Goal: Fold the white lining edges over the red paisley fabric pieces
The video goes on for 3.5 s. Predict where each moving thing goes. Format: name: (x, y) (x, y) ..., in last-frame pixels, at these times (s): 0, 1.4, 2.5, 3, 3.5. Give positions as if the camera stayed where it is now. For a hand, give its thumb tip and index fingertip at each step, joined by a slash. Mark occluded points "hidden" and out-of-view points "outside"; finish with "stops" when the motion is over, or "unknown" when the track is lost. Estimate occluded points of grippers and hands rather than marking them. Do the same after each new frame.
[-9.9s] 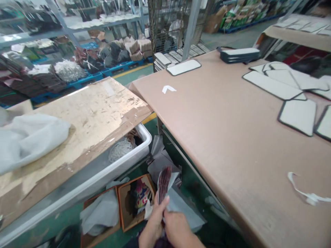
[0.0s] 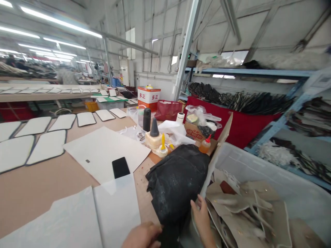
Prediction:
amber glue bottle with red nozzle: (205, 145) (205, 145) (203, 137) stops
right hand: (191, 199)/(194, 195) (191, 191)/(186, 190) (201, 141)/(206, 140) (190, 150)/(196, 150) (191, 158)/(192, 154)

